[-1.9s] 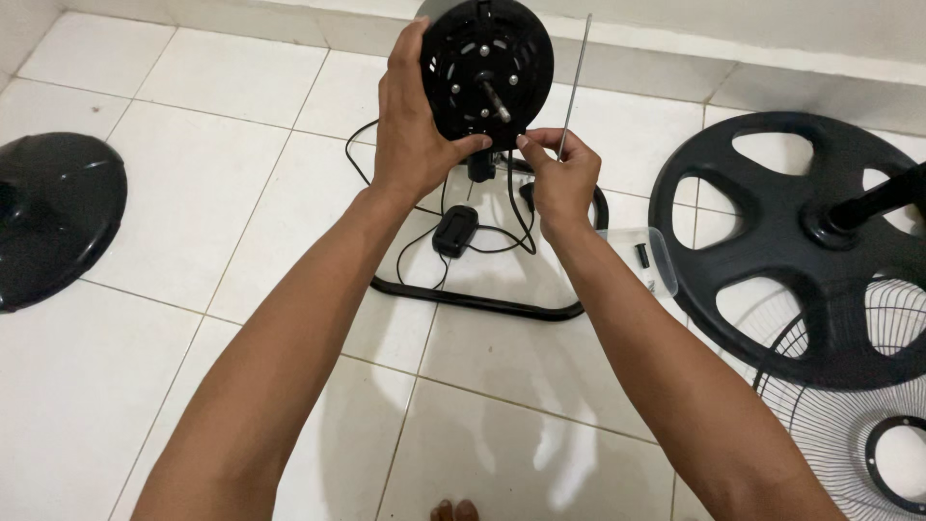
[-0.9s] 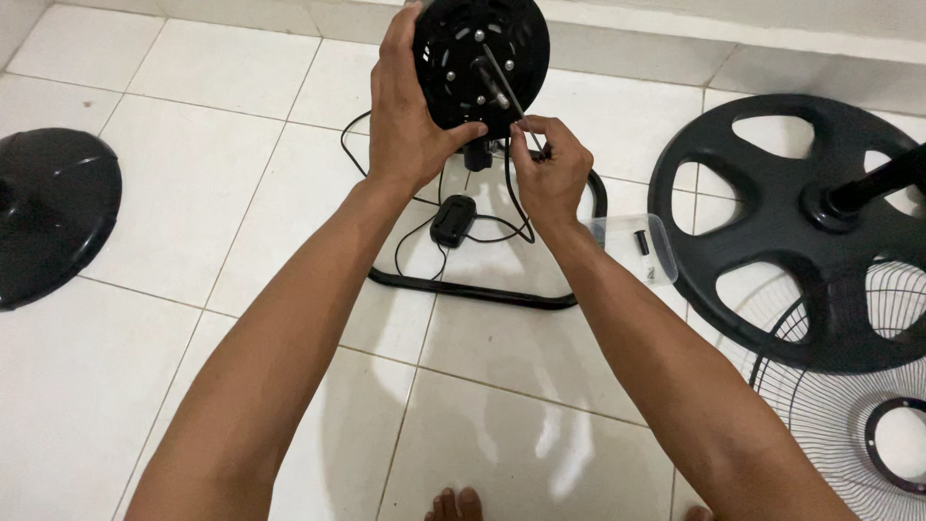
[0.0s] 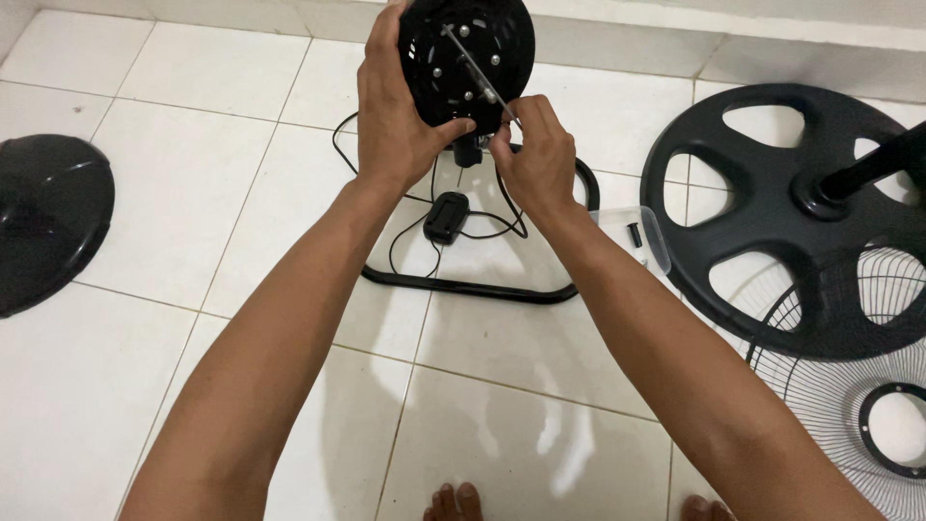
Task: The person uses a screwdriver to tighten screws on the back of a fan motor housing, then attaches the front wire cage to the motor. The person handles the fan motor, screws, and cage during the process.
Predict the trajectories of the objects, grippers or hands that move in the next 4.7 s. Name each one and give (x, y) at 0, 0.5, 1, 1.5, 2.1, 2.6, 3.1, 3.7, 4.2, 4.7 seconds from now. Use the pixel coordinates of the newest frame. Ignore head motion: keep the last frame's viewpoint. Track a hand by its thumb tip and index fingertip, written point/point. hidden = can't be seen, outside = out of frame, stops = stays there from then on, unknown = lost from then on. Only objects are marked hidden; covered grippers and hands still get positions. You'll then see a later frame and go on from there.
long thin screwdriver: (508, 111) (511, 113) (512, 113) (515, 117) stops

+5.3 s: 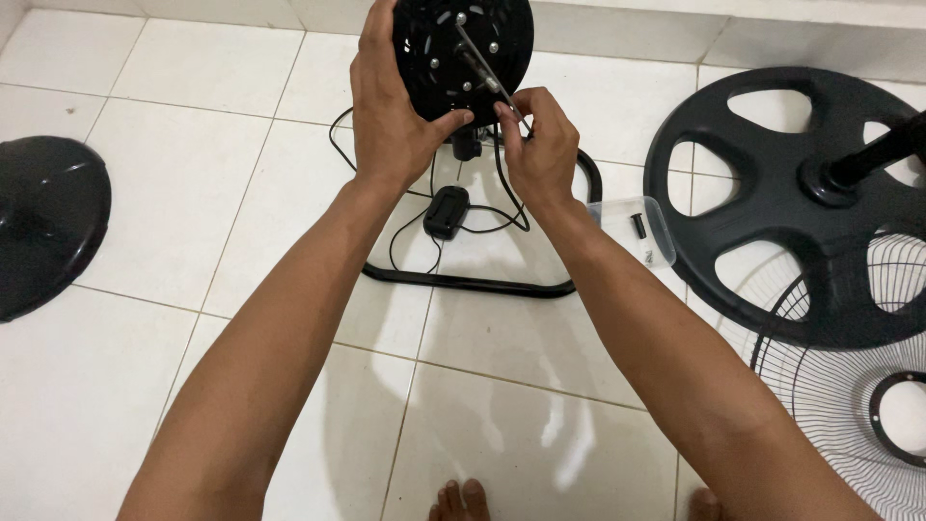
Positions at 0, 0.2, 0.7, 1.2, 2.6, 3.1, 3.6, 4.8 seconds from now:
long thin screwdriver: (514, 106) (520, 115) (567, 117) (593, 186) (663, 170) (656, 175) (641, 189) (584, 172)
small silver screw: hidden hidden hidden (530, 197) (534, 112) (532, 127) (527, 146) (519, 122)
left hand: (475, 119)/(400, 0) (475, 120)/(400, 1) (473, 121)/(393, 1) (523, 204)/(531, 200) (520, 115)/(531, 109) (521, 122)/(534, 125) (517, 139)/(527, 143) (513, 120)/(521, 119)
right hand: (500, 104)/(511, 112) (503, 109)/(510, 113) (528, 126)/(535, 128) (544, 195)/(541, 201) (701, 195)/(678, 167) (686, 197)/(670, 181) (675, 207)/(657, 188) (599, 190)/(593, 181)

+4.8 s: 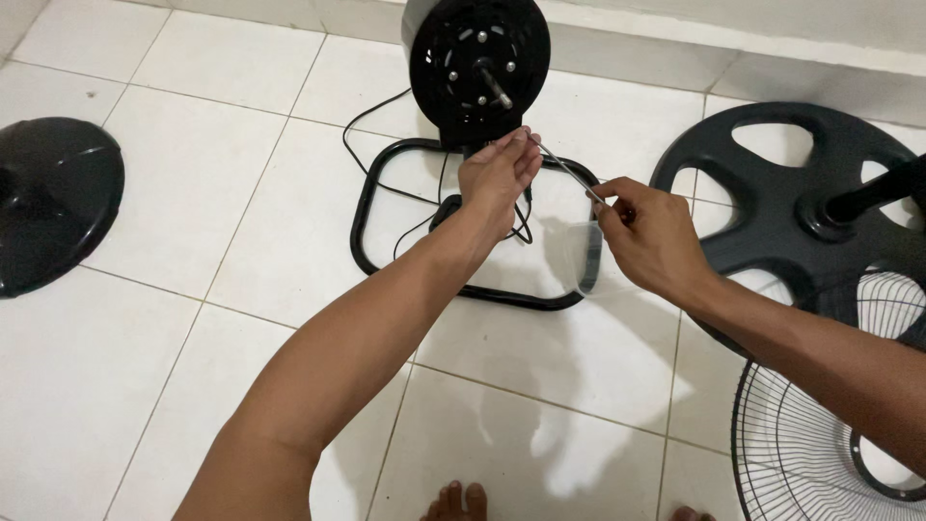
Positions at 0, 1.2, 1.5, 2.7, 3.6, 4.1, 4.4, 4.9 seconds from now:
long thin screwdriver: (587, 188) (579, 187) (581, 188) (573, 184) (578, 168) (561, 162) stops
black fan motor housing: (479, 62) (479, 62) (479, 62) (480, 61) (470, 63) stops
small silver screw: (528, 136) (520, 130) (521, 130) (516, 123) stops
left hand: (522, 133)/(530, 133) (516, 127)/(529, 135) (517, 125)/(528, 135) (514, 133)/(514, 149) (499, 130)/(417, 87) (488, 127)/(426, 83) stops
right hand: (601, 207)/(595, 197) (586, 203)/(584, 196) (587, 201)/(584, 197) (577, 198)/(571, 205) (589, 186)/(592, 179) (561, 175)/(572, 164) (571, 184)/(572, 181) (578, 186)/(574, 179)

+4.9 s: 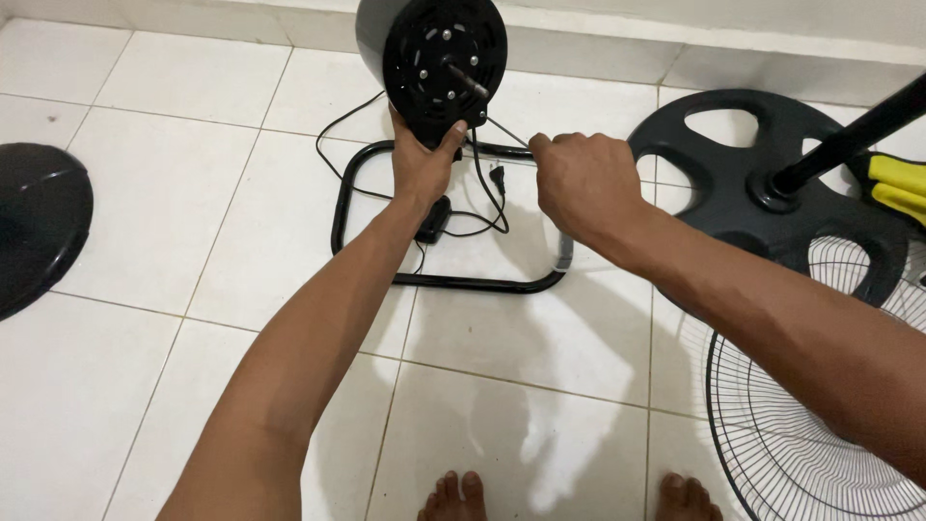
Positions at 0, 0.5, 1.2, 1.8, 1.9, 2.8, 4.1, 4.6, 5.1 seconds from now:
right hand: (552, 171)/(548, 165) (559, 165)/(552, 154) (545, 158)/(541, 160) (540, 146)/(524, 161) (536, 156)/(535, 161) (537, 153)/(537, 165) (545, 152)/(539, 156) stops

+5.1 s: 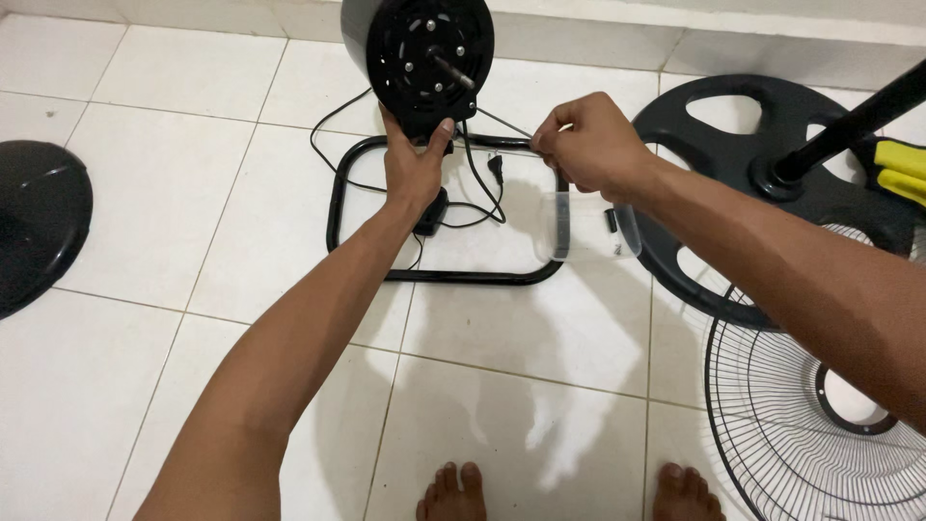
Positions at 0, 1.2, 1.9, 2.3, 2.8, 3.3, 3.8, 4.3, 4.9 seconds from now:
long thin screwdriver: (531, 136) (528, 131) (529, 132) (524, 136) (520, 140) (526, 135) (734, 213) (706, 199) (690, 191)
left hand: (452, 124)/(385, 92) (453, 127)/(388, 91) (453, 127)/(387, 92) (453, 126)/(387, 93) (450, 124)/(384, 92) (449, 127)/(385, 94) (554, 219)/(538, 214) (603, 225)/(630, 207) (608, 223)/(616, 207)
right hand: (542, 141)/(537, 150) (551, 150)/(549, 148) (553, 147)/(551, 149) (545, 159)/(541, 151) (540, 156)/(534, 150) (537, 139)/(531, 148) (753, 219)/(737, 209) (714, 207)/(710, 202) (686, 203)/(687, 204)

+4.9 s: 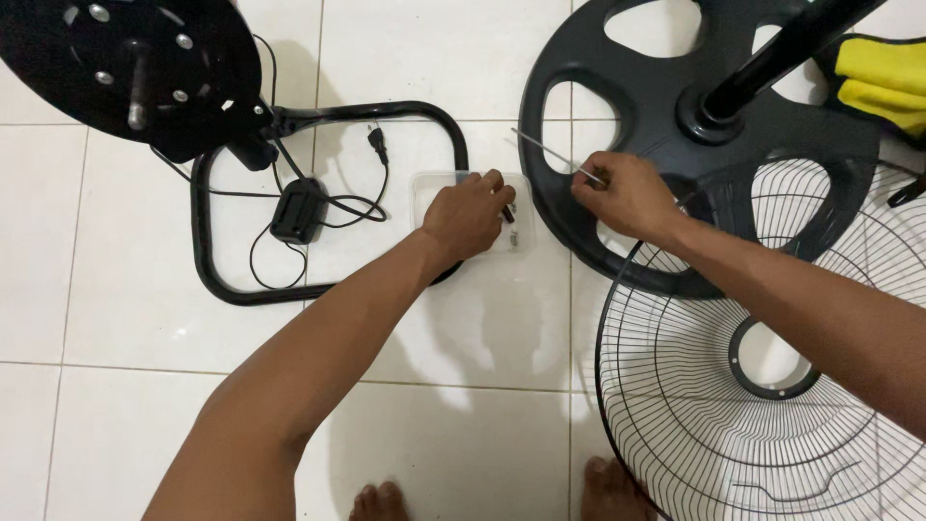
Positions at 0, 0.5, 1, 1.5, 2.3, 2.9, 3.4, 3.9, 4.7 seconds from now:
long thin screwdriver: (583, 171) (543, 184) (545, 190) (557, 173) (446, 253) (427, 271) (421, 266) (406, 266) (334, 303)
small silver screw: hidden hidden hidden hidden (425, 285) (404, 297) (388, 281) (387, 288) (260, 222)
left hand: (495, 219)/(504, 196) (508, 218)/(507, 212) (511, 212)/(504, 214) (470, 213)/(463, 216) (419, 303)/(411, 249) (386, 311)/(411, 288) (380, 276)/(405, 268) (386, 283)/(400, 285) (228, 221)/(239, 223)
right hand: (578, 189)/(583, 186) (526, 209)/(541, 200) (533, 210)/(542, 206) (548, 186)/(554, 190) (449, 276)/(452, 290) (425, 296)/(421, 315) (407, 296)/(412, 307) (383, 309)/(392, 299) (351, 324)/(343, 308)

